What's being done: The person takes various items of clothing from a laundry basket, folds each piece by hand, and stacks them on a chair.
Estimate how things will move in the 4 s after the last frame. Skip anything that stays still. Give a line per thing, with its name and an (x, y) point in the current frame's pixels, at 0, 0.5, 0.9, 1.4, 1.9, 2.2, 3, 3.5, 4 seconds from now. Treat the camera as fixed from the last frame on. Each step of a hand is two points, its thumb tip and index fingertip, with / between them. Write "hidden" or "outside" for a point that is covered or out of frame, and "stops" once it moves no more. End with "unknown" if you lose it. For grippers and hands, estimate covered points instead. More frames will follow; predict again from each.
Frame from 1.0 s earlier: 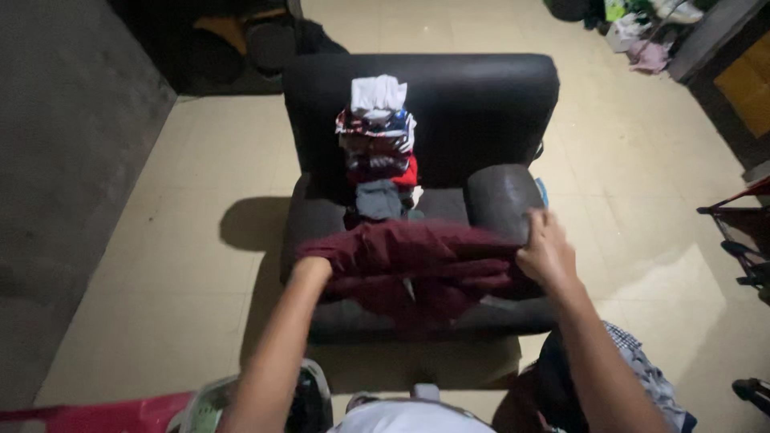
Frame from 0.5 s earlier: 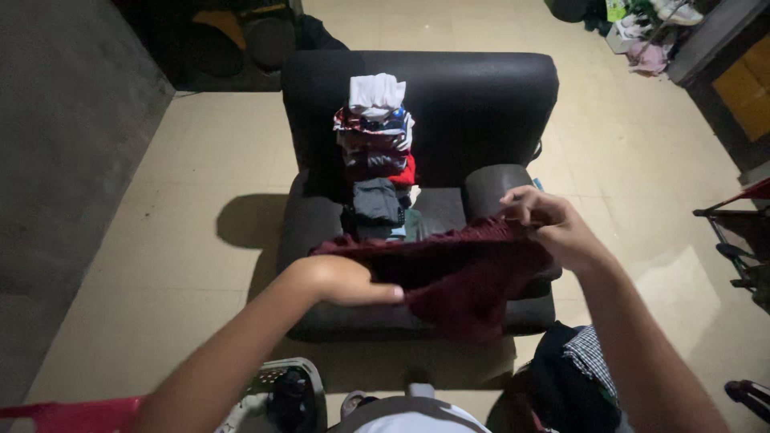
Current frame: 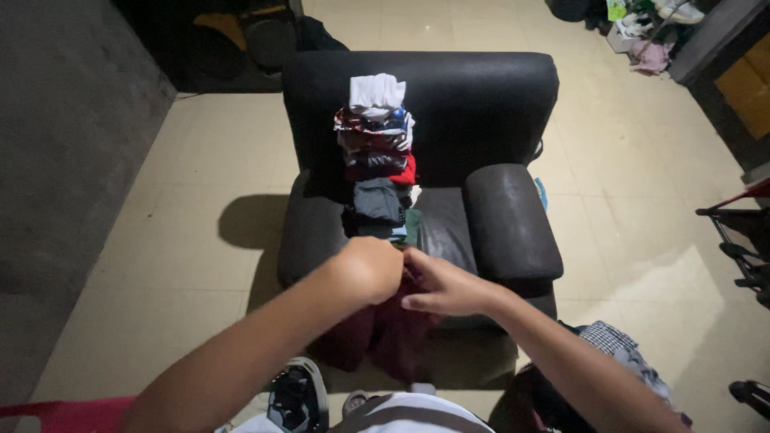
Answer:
maroon shorts: (387, 331) (398, 317) (405, 239) (417, 221) (482, 288) (440, 303) (438, 266) (421, 304) (428, 292)
left hand: (380, 279)/(379, 276) (310, 295)/(302, 287) (294, 207)/(294, 213) (321, 191)/(323, 174) (355, 318)/(347, 293) (423, 219)/(397, 206) (397, 244)/(404, 212) (371, 276)/(361, 254) (392, 316)/(384, 284)
right hand: (408, 306)/(392, 271) (489, 292)/(493, 286) (513, 194)/(515, 186) (536, 179)/(527, 167) (517, 206)/(531, 193) (460, 223)/(475, 179) (492, 222)/(488, 174) (469, 273)/(462, 253) (479, 267)/(472, 251)

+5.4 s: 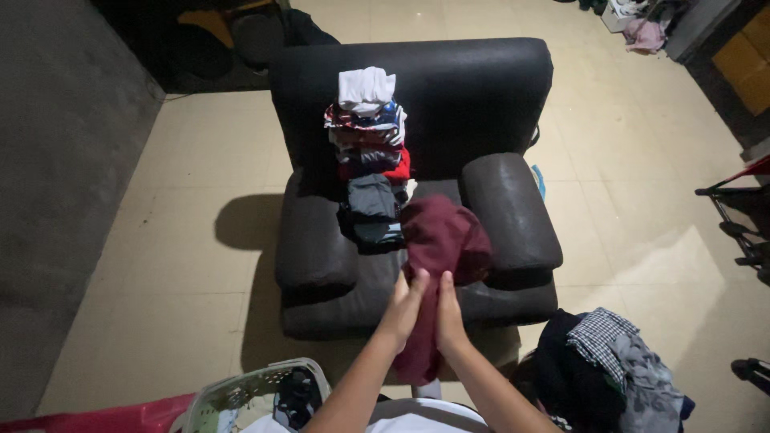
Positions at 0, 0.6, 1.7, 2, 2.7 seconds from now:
maroon shorts: (438, 265) (430, 321) (425, 270) (440, 287) (466, 332)
left hand: (421, 273)/(408, 252) (413, 268)/(442, 272) (399, 284)/(421, 271) (420, 293)/(419, 304) (444, 310)/(440, 306)
right hand: (451, 277)/(424, 276) (465, 257)/(433, 251) (463, 269)/(427, 266) (471, 282)/(435, 277) (453, 295)/(445, 289)

